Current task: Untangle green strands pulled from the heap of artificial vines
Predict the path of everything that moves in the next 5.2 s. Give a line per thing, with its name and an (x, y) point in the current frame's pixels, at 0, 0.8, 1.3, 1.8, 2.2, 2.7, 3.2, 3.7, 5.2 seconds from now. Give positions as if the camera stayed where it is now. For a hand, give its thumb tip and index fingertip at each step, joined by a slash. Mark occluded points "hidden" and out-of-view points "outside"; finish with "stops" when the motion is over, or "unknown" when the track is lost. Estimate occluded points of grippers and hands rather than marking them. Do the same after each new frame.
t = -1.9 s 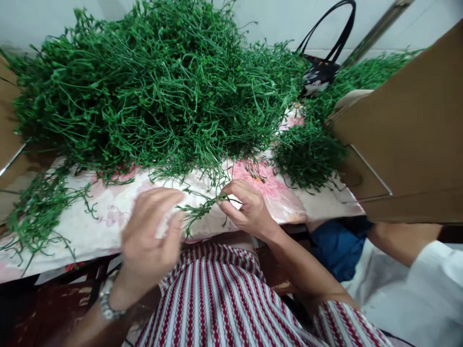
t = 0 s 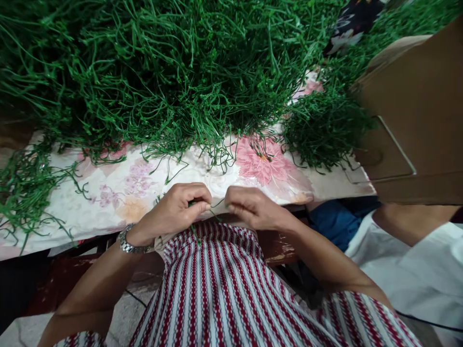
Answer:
bunch of green artificial vine strands: (208, 209) (209, 218) (207, 202) (202, 204) (200, 204) (200, 203) (199, 201) (202, 203) (203, 194)
left hand: (208, 203)/(210, 212) (209, 209)/(207, 221) (213, 187)/(213, 189) (195, 192)/(197, 193) (199, 203)/(202, 200) (195, 202)/(198, 202) (197, 201)/(201, 201) (196, 204)/(195, 206) (196, 196)/(196, 200)
right hand: (229, 206)/(231, 213) (217, 234)/(230, 232) (213, 194)/(209, 187) (211, 201)/(213, 204) (207, 203)/(208, 205) (209, 199)/(203, 200) (195, 213)/(195, 192) (199, 207)/(204, 206) (204, 198)/(210, 204)

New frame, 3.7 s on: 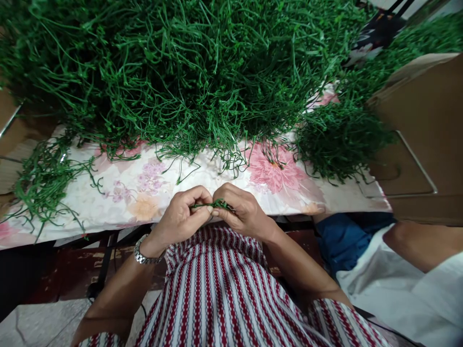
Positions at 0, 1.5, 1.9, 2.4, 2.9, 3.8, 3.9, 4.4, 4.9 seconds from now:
bunch of green artificial vine strands: (216, 206) (217, 198) (218, 202) (218, 202) (224, 197) (207, 209) (206, 203) (209, 207) (220, 196)
left hand: (210, 207)/(208, 209) (209, 199)/(210, 203) (208, 201)/(210, 205) (214, 198)/(212, 202) (219, 193)/(221, 196) (215, 191)/(210, 191) (217, 184)/(213, 184) (216, 186)/(213, 187) (215, 199)/(216, 202)
right hand: (213, 211)/(217, 210) (218, 202)/(222, 208) (220, 205)/(216, 203) (232, 190)/(230, 199) (218, 201)/(219, 201) (241, 197)/(238, 201) (243, 182)/(238, 187) (218, 197)/(216, 196) (220, 196)/(220, 199)

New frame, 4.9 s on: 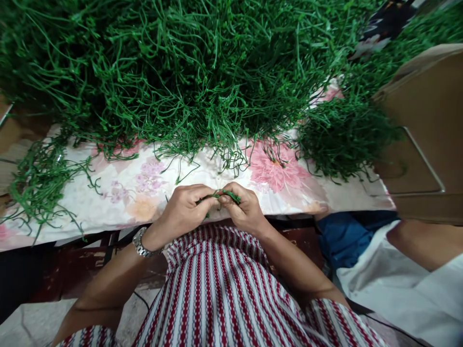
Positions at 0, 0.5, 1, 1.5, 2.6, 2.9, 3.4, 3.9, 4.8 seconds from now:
bunch of green artificial vine strands: (220, 197) (219, 211) (224, 200) (222, 204) (191, 204) (191, 205) (201, 190) (204, 197) (200, 203)
left hand: (214, 199)/(216, 203) (215, 212)/(205, 225) (216, 197)/(218, 204) (206, 199)/(213, 205) (198, 190)/(196, 194) (199, 187)/(198, 189) (212, 176)/(212, 178) (201, 199)/(202, 187) (198, 206)/(199, 206)
right hand: (220, 197)/(220, 200) (222, 213)/(225, 219) (222, 190)/(219, 196) (214, 202)/(213, 207) (367, 127)/(423, 101) (359, 137)/(415, 102) (206, 197)/(202, 193) (206, 201)/(205, 189) (204, 214)/(205, 206)

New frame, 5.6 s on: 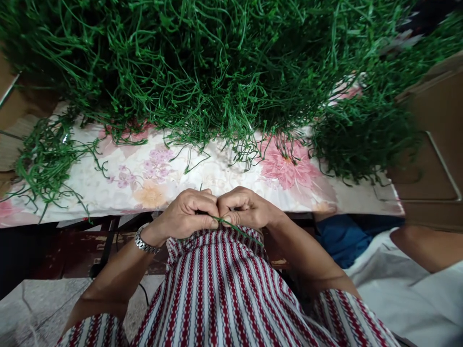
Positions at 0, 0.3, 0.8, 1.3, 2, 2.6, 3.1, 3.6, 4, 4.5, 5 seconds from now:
bunch of green artificial vine strands: (220, 221) (220, 227) (217, 190) (213, 195) (217, 196) (219, 194) (223, 227) (223, 225) (210, 206) (218, 190) (219, 188)
left hand: (224, 223)/(218, 229) (220, 227)/(212, 235) (217, 190)/(214, 196) (212, 188)/(212, 189) (213, 192)/(213, 201) (211, 194)/(213, 203) (217, 222)/(214, 234) (222, 222)/(223, 232) (218, 194)/(217, 197) (229, 180)/(226, 180) (225, 185)/(225, 176)
right hand: (223, 222)/(231, 224) (228, 235)/(235, 235) (211, 199)/(213, 191) (215, 194)/(214, 188) (219, 196)/(218, 197) (218, 198)/(224, 207) (229, 232)/(242, 234) (232, 229)/(234, 231) (244, 198)/(238, 205) (223, 183)/(224, 182) (221, 191)/(221, 176)

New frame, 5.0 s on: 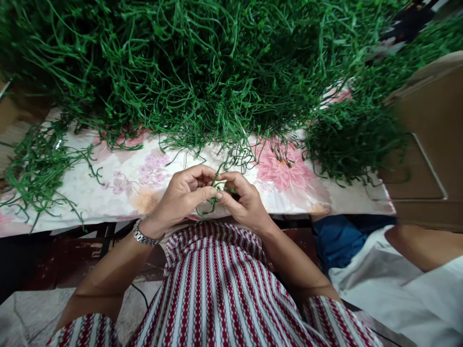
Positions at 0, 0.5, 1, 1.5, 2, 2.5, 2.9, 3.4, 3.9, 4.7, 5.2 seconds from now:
bunch of green artificial vine strands: (214, 193) (217, 193) (225, 193) (225, 195) (226, 192) (225, 194) (232, 234) (227, 238) (198, 197) (219, 185) (217, 200)
left hand: (220, 190)/(220, 181) (216, 191)/(216, 192) (218, 192)/(226, 194) (225, 190)/(225, 190) (232, 193)/(224, 195) (221, 190)/(212, 200) (230, 227)/(220, 239) (236, 239)/(213, 243) (211, 200)/(203, 209) (224, 185)/(222, 188) (223, 209)/(215, 212)
right hand: (217, 196)/(216, 180) (220, 195)/(218, 191) (226, 198)/(225, 192) (228, 196)/(230, 196) (231, 193)/(234, 193) (229, 196)/(228, 201) (237, 234)/(242, 240) (238, 241)/(238, 247) (250, 198)/(248, 205) (230, 184)/(230, 189) (234, 200)/(230, 206)

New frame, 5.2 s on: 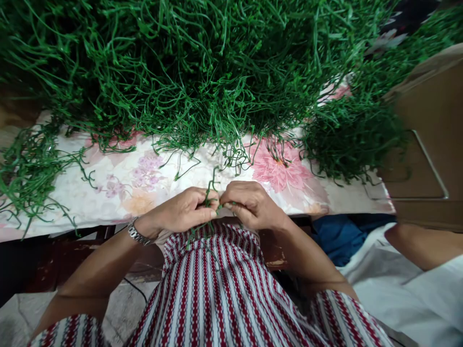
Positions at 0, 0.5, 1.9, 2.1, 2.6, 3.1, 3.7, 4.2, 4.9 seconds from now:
bunch of green artificial vine strands: (210, 202) (182, 203) (203, 187) (201, 191) (201, 191) (181, 194) (134, 195) hidden hidden
left hand: (215, 212)/(207, 215) (202, 221)/(190, 232) (210, 174)/(211, 173) (212, 179)/(214, 178) (210, 187)/(217, 190) (193, 181)/(200, 195) (128, 179)/(128, 197) unknown
right hand: (227, 203)/(223, 209) (262, 193)/(257, 202) (364, 147)/(349, 137) (239, 198)/(227, 185) (213, 205)/(199, 177) (212, 199)/(210, 207) (242, 196)/(239, 204) unknown

